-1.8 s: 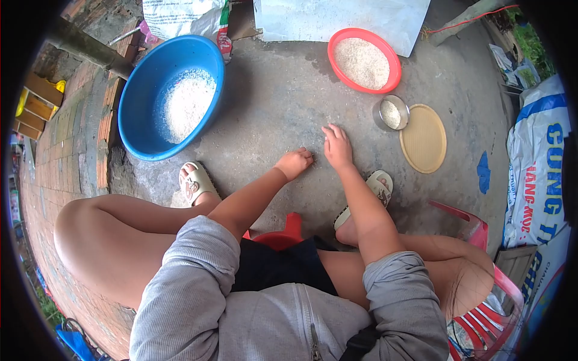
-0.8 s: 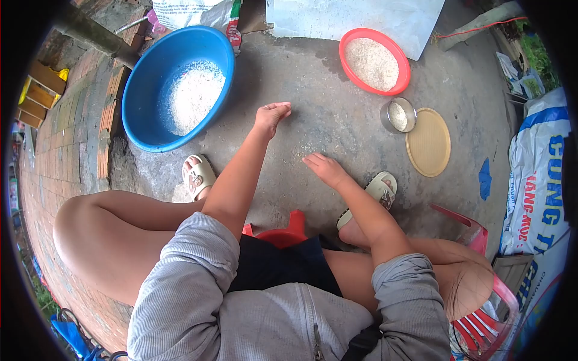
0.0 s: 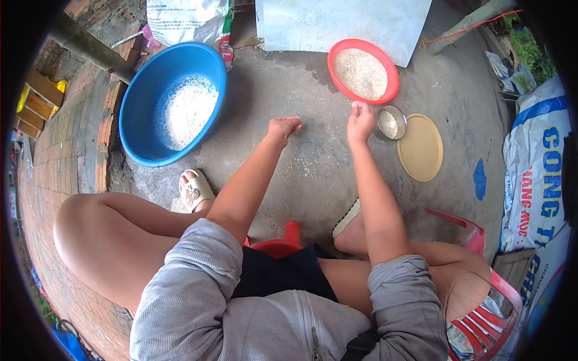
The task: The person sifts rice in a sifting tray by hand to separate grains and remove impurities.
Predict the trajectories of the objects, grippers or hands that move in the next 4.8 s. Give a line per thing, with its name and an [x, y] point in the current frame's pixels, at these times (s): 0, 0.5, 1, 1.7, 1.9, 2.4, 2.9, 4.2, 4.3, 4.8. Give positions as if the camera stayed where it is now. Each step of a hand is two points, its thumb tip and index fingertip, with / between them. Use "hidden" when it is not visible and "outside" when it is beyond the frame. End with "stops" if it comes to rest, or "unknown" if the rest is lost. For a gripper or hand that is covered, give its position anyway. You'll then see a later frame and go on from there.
left hand: [299, 120]/[298, 119] [314, 98]/[317, 96] [286, 175]/[292, 163] [288, 172]/[292, 171] [291, 173]/[295, 170] [295, 162]/[297, 157] [339, 87]/[346, 79] [308, 177]/[310, 165] [307, 177]/[311, 167] [305, 172]/[306, 168]
right hand: [354, 105]/[355, 104] [366, 107]/[366, 101] [302, 152]/[296, 144] [302, 159]/[298, 156] [303, 157]/[299, 153] [383, 93]/[391, 88] [347, 148]/[348, 140] [329, 159]/[327, 155] [339, 153]/[336, 149] [325, 139]/[324, 135]

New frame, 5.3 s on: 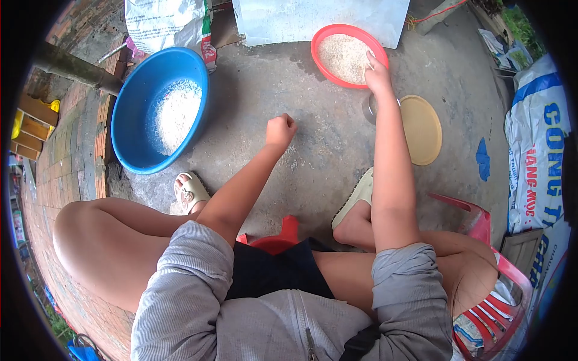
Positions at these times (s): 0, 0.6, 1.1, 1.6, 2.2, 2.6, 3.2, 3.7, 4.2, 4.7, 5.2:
red plastic basin of rice: [349, 56] [349, 56] [349, 56] [349, 56] [349, 56] [349, 56] [349, 56] [349, 56] [349, 55] [341, 57] [215, 43]
small steel bowl: [370, 107] [379, 104] [290, 91] [284, 97] [240, 93] [228, 93] stops
round beige sifting tray: [419, 130] [419, 130] [419, 130] [419, 130] [419, 130] [408, 119] [293, 119] [295, 105] [140, 93] [153, 103] [140, 112]
left hand: [292, 124]/[290, 124] [329, 101]/[315, 91] [282, 95]/[272, 81] [268, 101]/[264, 90] [230, 100]/[229, 100] [239, 104]/[237, 116] [256, 115]/[255, 120] [251, 100]/[251, 106] [144, 120]/[153, 118] [153, 135]/[160, 134] [148, 67]/[156, 73]
right hand: [372, 66]/[371, 57] [378, 120]/[390, 121] [303, 105]/[306, 98] [309, 99]/[309, 93] [403, 139]/[394, 141] [395, 130]/[395, 129] [341, 126]/[339, 128] [355, 117]/[346, 112] [349, 71]/[339, 81] [332, 74]/[324, 71] [218, 74]/[217, 74]

